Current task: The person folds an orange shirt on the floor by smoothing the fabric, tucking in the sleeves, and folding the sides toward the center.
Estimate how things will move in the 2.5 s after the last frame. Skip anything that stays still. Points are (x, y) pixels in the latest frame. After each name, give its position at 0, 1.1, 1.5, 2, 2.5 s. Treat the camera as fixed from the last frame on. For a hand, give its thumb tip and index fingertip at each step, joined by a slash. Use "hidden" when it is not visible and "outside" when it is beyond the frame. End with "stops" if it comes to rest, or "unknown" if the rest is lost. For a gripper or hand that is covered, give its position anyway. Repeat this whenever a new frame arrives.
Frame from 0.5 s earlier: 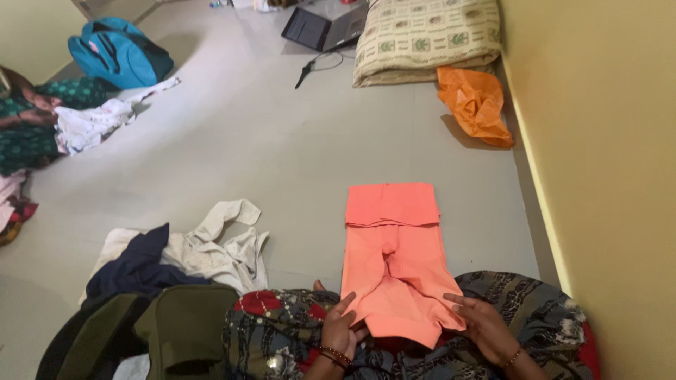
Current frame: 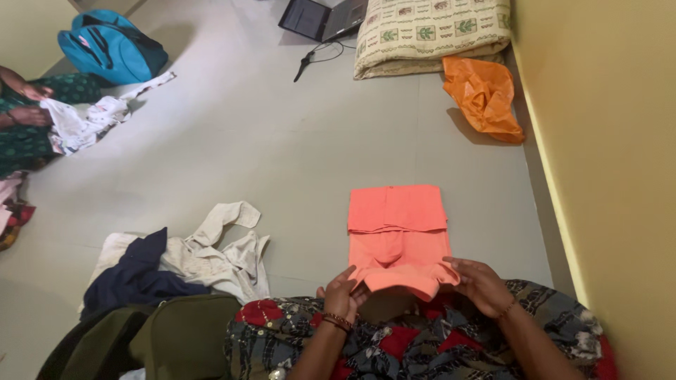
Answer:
salmon-orange collared shirt: (399, 242) (406, 273) (395, 242) (409, 237) (408, 239)
left hand: (354, 280)/(356, 265) (367, 320)/(368, 301) (358, 276)/(358, 258) (374, 224)/(375, 216) (374, 226)/(365, 227)
right hand: (458, 262)/(445, 262) (472, 310)/(458, 309) (463, 256)/(448, 256) (451, 213)/(442, 217) (439, 222)/(438, 227)

